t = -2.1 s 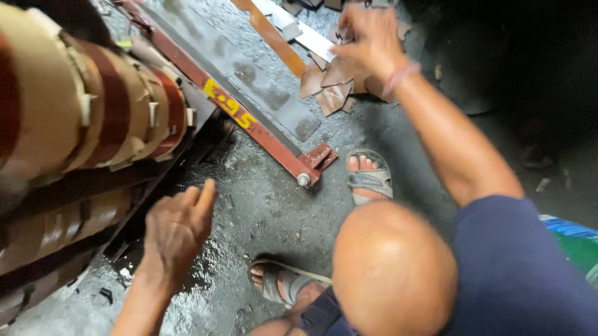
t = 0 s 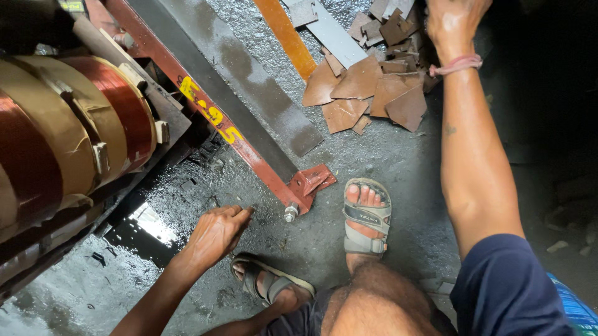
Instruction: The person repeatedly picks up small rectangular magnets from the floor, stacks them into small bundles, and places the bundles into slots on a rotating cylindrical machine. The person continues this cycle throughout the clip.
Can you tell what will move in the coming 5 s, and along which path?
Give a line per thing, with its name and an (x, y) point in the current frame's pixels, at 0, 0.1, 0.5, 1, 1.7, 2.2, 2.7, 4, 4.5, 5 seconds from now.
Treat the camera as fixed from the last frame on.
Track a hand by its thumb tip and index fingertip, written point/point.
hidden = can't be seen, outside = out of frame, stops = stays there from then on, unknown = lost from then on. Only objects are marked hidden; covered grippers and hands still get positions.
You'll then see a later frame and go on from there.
stack of small dark brown rectangular pieces: hidden hidden hidden (308, 55) (180, 232) (138, 241) (122, 269) (133, 294) (142, 293) (192, 267)
left hand: (246, 222)/(247, 213) (247, 223)/(249, 215) (244, 229)/(248, 217) (241, 231)/(240, 220) (149, 216)/(185, 195) (98, 226)/(139, 203) (97, 257)/(120, 227) (114, 302)/(116, 262) (124, 300)/(127, 255) (175, 264)/(191, 237)

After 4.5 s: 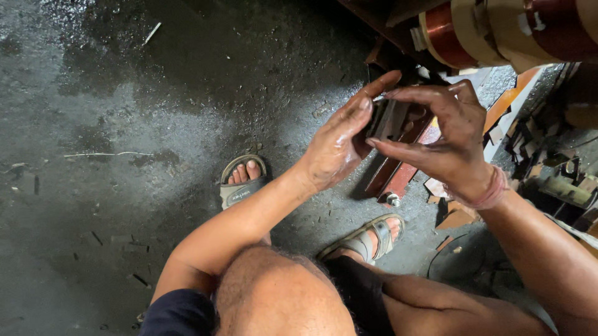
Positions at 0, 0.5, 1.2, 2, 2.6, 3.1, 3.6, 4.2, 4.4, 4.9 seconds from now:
stack of small dark brown rectangular pieces: (378, 119) (382, 149) (387, 131) (414, 142) (460, 191) (457, 193) (452, 192) (447, 191) (441, 181) (423, 183)
left hand: (366, 101)/(395, 78) (368, 126)/(397, 130) (356, 121)/(379, 88) (369, 124)/(389, 134) (452, 215)/(439, 196) (445, 211)/(432, 193) (439, 202)/(429, 188) (438, 197)/(427, 188) (430, 196)/(422, 184) (417, 206)/(441, 166)
right hand: (376, 145)/(398, 97) (375, 174)/(387, 132) (391, 153)/(423, 122) (398, 165)/(437, 128) (450, 218)/(482, 181) (440, 218)/(473, 182) (430, 209)/(468, 176) (418, 212)/(457, 175) (416, 211)/(451, 171) (416, 187)/(422, 159)

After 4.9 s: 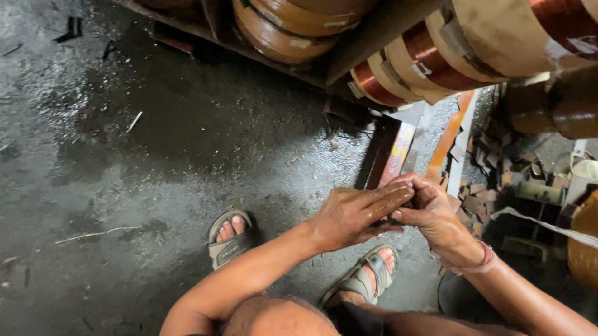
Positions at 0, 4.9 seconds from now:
left hand: (396, 228)/(403, 189) outside/(367, 26)
right hand: (394, 212)/(393, 187) (443, 46)/(436, 54)

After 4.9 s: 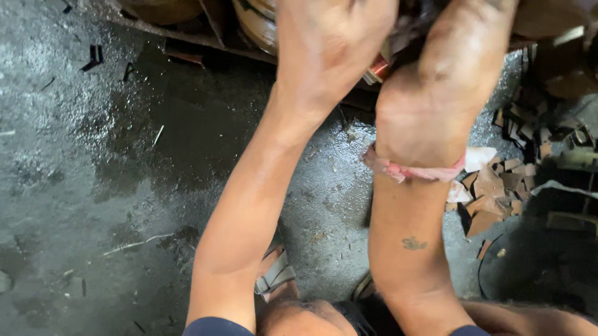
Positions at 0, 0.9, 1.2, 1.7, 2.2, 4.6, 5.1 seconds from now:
stack of small dark brown rectangular pieces: hidden (445, 53) (431, 68) (421, 144) (351, 147) hidden hidden
left hand: outside (445, 102)/(430, 51) (439, 94)/(412, 98) (415, 141)/(400, 152) (347, 143)/(346, 157) unknown
right hand: (454, 5)/(447, 14) (421, 106)/(471, 85) (399, 119)/(465, 67) (400, 169)/(427, 112) (345, 181)/(355, 131) (529, 15)/outside (511, 14)/(575, 31)

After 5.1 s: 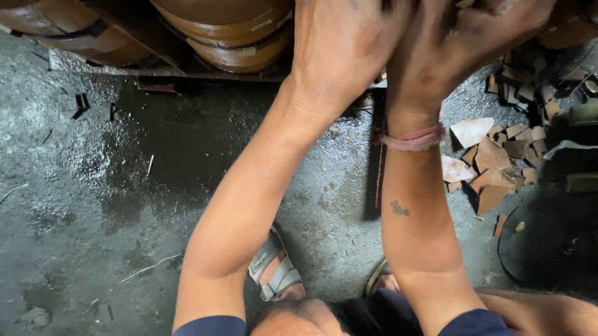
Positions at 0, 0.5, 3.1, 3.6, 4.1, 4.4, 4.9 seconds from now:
stack of small dark brown rectangular pieces: hidden hidden (372, 198) (370, 196) (407, 179) (463, 188) (471, 203)

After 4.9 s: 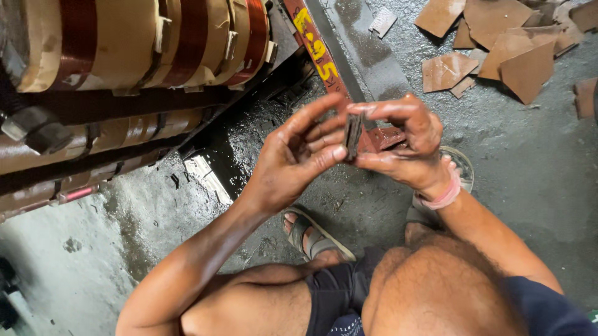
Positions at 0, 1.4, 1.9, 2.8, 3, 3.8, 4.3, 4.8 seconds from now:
stack of small dark brown rectangular pieces: (353, 135) (323, 147) (332, 144) (318, 130) (325, 140) (333, 140) (267, 128) (210, 121)
left hand: (343, 157)/(341, 103) (323, 149)/(328, 125) (330, 145)/(336, 126) (315, 136)/(317, 100) (324, 147)/(313, 94) (331, 149)/(323, 95) (254, 127)/(258, 71) (188, 119)/(194, 97)

